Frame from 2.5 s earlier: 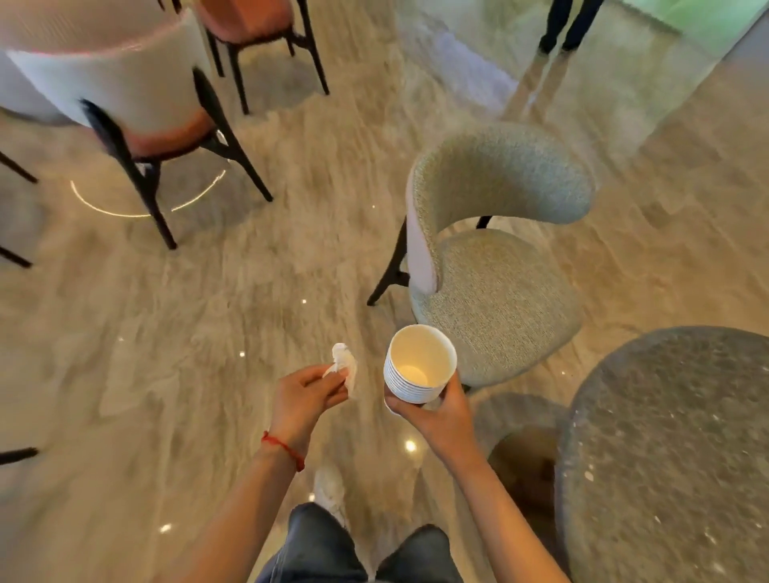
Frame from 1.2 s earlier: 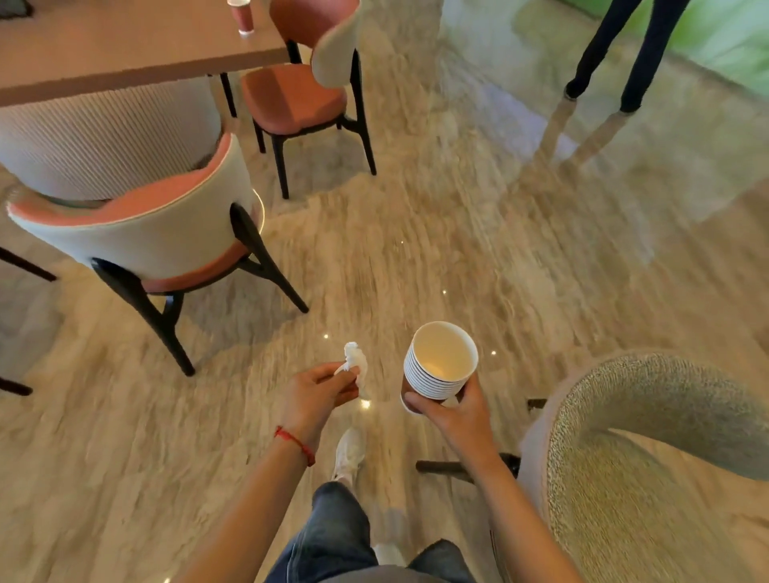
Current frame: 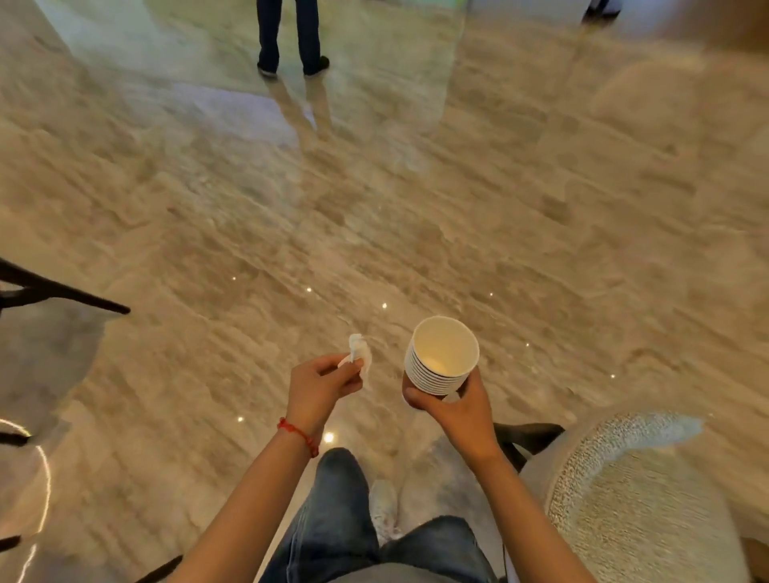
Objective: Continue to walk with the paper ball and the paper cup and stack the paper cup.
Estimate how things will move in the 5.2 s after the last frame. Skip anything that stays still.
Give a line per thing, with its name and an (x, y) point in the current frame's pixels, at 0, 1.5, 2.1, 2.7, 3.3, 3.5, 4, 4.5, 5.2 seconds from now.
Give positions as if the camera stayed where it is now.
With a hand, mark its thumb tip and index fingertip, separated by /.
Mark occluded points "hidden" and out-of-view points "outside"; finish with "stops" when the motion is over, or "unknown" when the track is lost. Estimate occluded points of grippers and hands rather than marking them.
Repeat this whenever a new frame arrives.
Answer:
crumpled white paper ball: (358, 356) (607, 116) (726, 128) outside outside outside outside outside outside
stack of red paper cups: (440, 358) (649, 141) (765, 162) outside outside outside outside outside outside
left hand: (359, 360)/(363, 358) (604, 119)/(609, 115) (722, 132)/(730, 126) outside outside outside outside outside outside
right hand: (404, 393)/(443, 349) (614, 143)/(650, 141) (722, 155)/(768, 162) outside outside outside outside outside outside

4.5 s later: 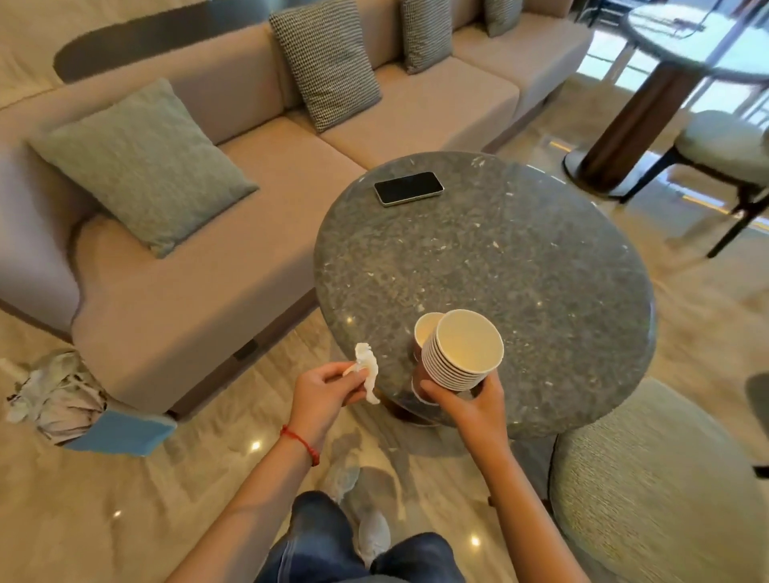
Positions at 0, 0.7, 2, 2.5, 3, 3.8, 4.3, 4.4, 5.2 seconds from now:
crumpled white paper ball: (365, 368) (378, 315) (504, 405) outside outside outside hidden hidden hidden
stack of red paper cups: (459, 353) (455, 316) (576, 489) outside outside hidden hidden hidden hidden
left hand: (365, 370)/(367, 365) (377, 318)/(381, 313) (500, 407)/(507, 408) outside outside outside unknown
right hand: (420, 386)/(460, 345) (419, 332)/(460, 311) (519, 468)/(581, 480) outside outside unknown

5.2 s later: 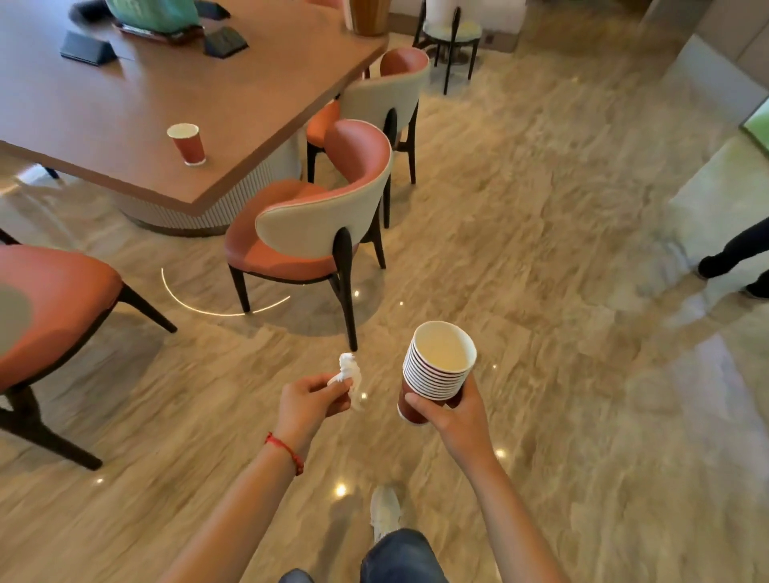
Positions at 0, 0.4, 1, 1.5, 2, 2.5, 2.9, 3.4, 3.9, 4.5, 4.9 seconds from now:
crumpled white paper ball: (348, 375) (321, 304) (193, 211) (172, 158) (151, 139) (141, 151) (139, 156) (122, 155) (108, 190) (105, 349) outside
stack of red paper cups: (437, 365) (392, 273) (250, 185) (218, 132) (184, 100) (183, 122) (195, 142) (177, 135) (134, 140) (67, 275) (61, 535)
left hand: (346, 381)/(350, 380) (320, 309)/(323, 305) (193, 215)/(196, 212) (171, 159)/(174, 158) (149, 139)/(152, 139) (140, 152)/(142, 151) (140, 156)/(141, 154) (123, 155)/(125, 154) (109, 189)/(107, 189) (111, 347)/(107, 346) outside
right hand: (407, 398)/(433, 362) (374, 303)/(389, 274) (235, 210)/(248, 186) (212, 154)/(218, 134) (176, 117)/(186, 107) (177, 142)/(182, 121) (180, 157)/(197, 146) (168, 153)/(178, 138) (147, 159)/(133, 144) (120, 291)/(56, 277) (145, 511)/(78, 541)

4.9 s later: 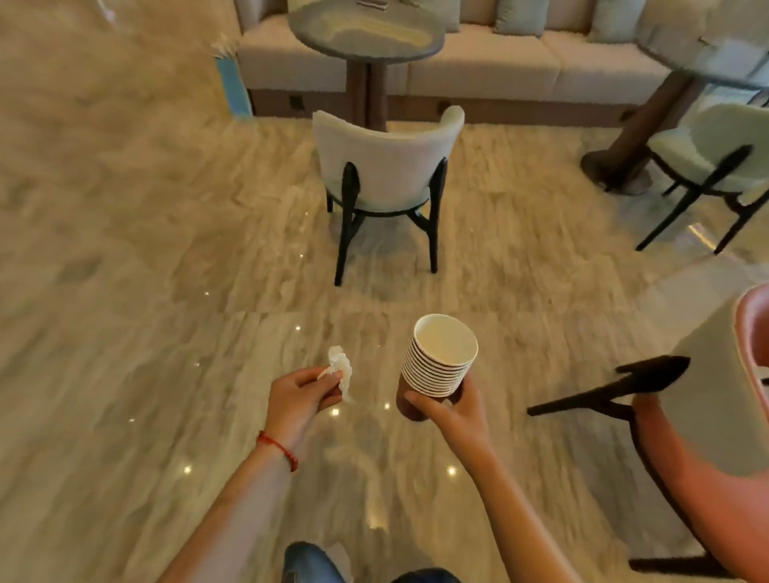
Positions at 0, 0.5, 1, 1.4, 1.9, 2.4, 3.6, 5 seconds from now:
crumpled white paper ball: (339, 368) (281, 254) (231, 184) (167, 118) (156, 56) (126, 22) outside outside
stack of red paper cups: (437, 361) (354, 227) (280, 153) (210, 93) (195, 45) (161, 9) outside outside
left hand: (339, 373)/(342, 372) (281, 258)/(284, 253) (232, 187)/(232, 184) (169, 123)/(167, 116) (156, 59)/(157, 55) (127, 23)/(127, 21) outside outside
right hand: (406, 399)/(428, 365) (334, 251)/(352, 226) (268, 171)/(279, 152) (200, 109)/(211, 98) (186, 55)/(197, 50) (153, 19)/(161, 12) outside outside

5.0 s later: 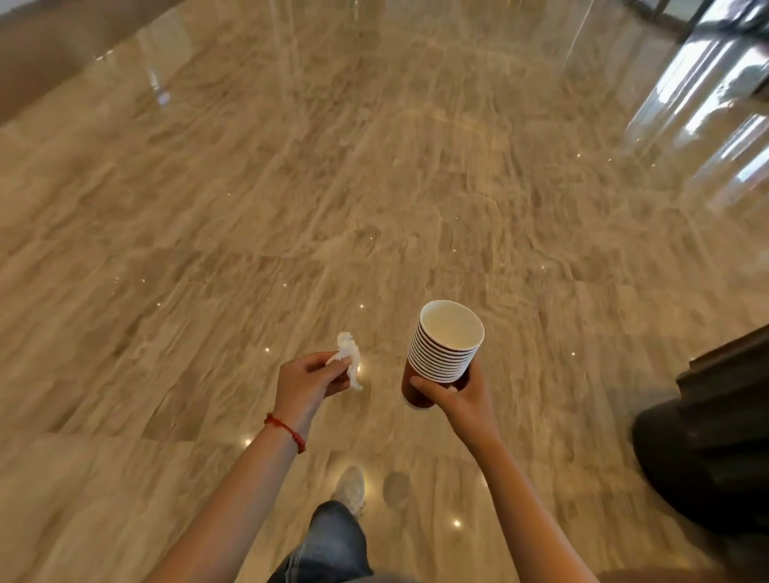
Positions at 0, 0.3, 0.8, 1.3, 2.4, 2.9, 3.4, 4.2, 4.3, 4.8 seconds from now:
crumpled white paper ball: (347, 356) (370, 231) (418, 130) (427, 76) (456, 6) outside outside outside outside outside
stack of red paper cups: (443, 347) (448, 234) (474, 127) (471, 75) (486, 5) outside outside outside stops
left hand: (347, 361)/(350, 356) (369, 235)/(371, 231) (417, 132)/(419, 130) (427, 78)/(428, 76) (456, 8)/(456, 6) outside outside outside outside outside
right hand: (412, 381)/(439, 346) (421, 255)/(443, 236) (454, 143)/(471, 127) (455, 84)/(468, 80) (475, 10)/(485, 10) outside outside outside stops

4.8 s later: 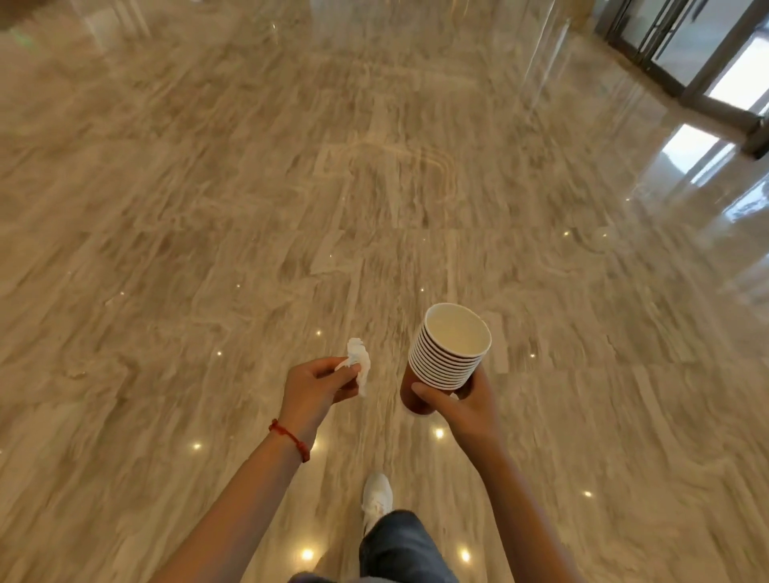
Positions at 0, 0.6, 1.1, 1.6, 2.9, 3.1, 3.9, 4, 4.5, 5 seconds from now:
crumpled white paper ball: (357, 361) (380, 170) (401, 92) (426, 42) outside outside outside outside outside outside
stack of red paper cups: (447, 352) (435, 163) (446, 90) (462, 37) outside outside outside outside outside outside
left hand: (356, 366)/(358, 360) (380, 170)/(381, 169) (401, 95)/(402, 91) (426, 46)/(428, 41) outside outside outside outside outside outside
right hand: (414, 390)/(440, 352) (415, 180)/(431, 167) (429, 100)/(443, 95) (449, 45)/(460, 42) outside outside outside outside outside outside

